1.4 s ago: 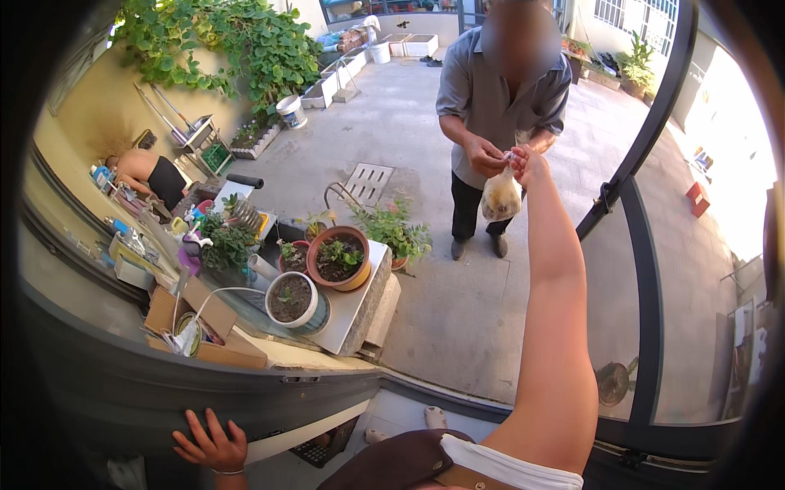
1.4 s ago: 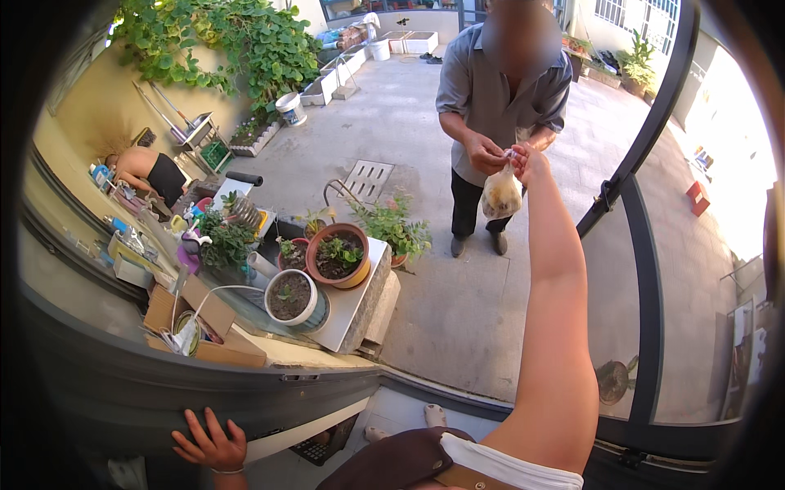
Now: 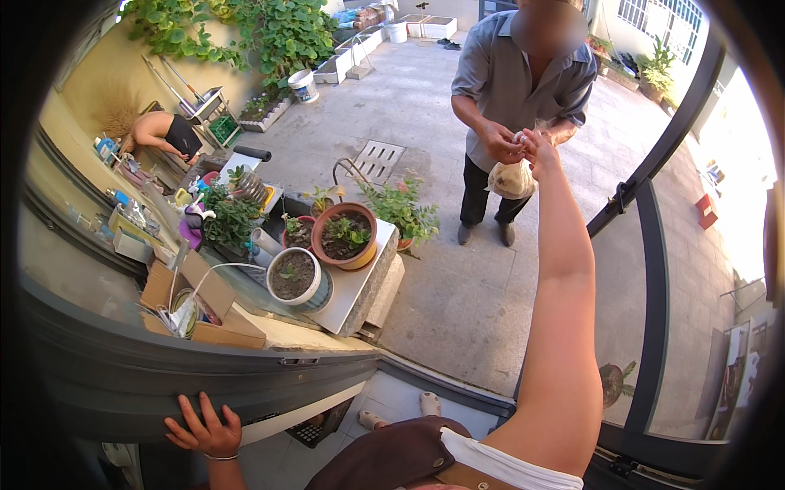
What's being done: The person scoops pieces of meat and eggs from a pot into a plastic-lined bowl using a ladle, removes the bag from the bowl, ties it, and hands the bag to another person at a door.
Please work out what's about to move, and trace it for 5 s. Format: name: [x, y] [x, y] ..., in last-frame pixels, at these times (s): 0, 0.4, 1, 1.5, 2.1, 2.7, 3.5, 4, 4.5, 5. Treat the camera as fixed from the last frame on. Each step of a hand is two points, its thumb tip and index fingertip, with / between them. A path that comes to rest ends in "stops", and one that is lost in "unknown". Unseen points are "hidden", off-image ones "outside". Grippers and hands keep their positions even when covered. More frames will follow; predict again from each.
tied clear plastic bag of food: [512, 179] [507, 176] [503, 174] [498, 170] [493, 167] [488, 154] stops
right hand: [535, 130]/[522, 127] [528, 127]/[516, 124] [521, 124]/[512, 120] [520, 124]/[514, 120] [516, 132]/[518, 123] [518, 151]/[518, 142] [456, 411]/[453, 414] [423, 428]/[422, 428] outside outside

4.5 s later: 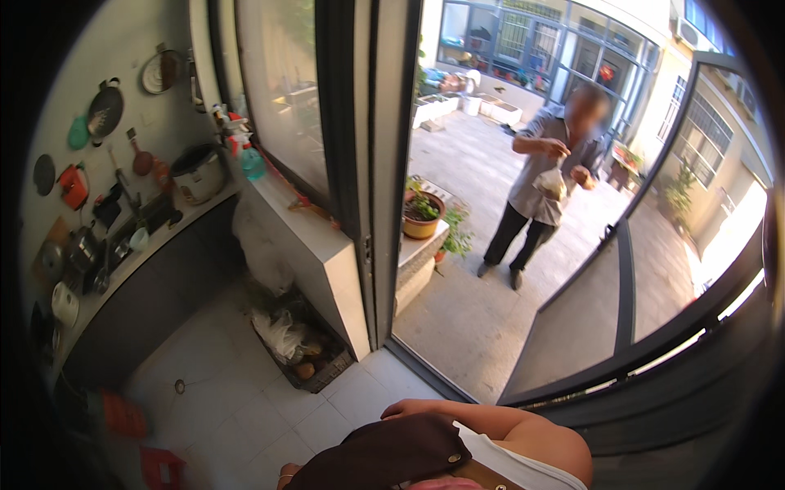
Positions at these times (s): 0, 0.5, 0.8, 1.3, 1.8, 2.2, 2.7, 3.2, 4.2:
left hand: [306, 462]/[302, 473] [348, 459]/[345, 470] [348, 465]/[344, 472] [300, 469]/[296, 468] [244, 460]/[240, 455] [253, 437]/[252, 434] [248, 427]/[246, 426] [209, 421]/[208, 421] [168, 405]/[167, 412]
right hand: [382, 419]/[381, 418] [394, 411]/[392, 410] [393, 393]/[393, 393] [355, 405]/[362, 396] [283, 430]/[280, 433] [302, 422]/[306, 423] [293, 412]/[299, 415] [234, 402]/[243, 405] [174, 287]/[174, 291]

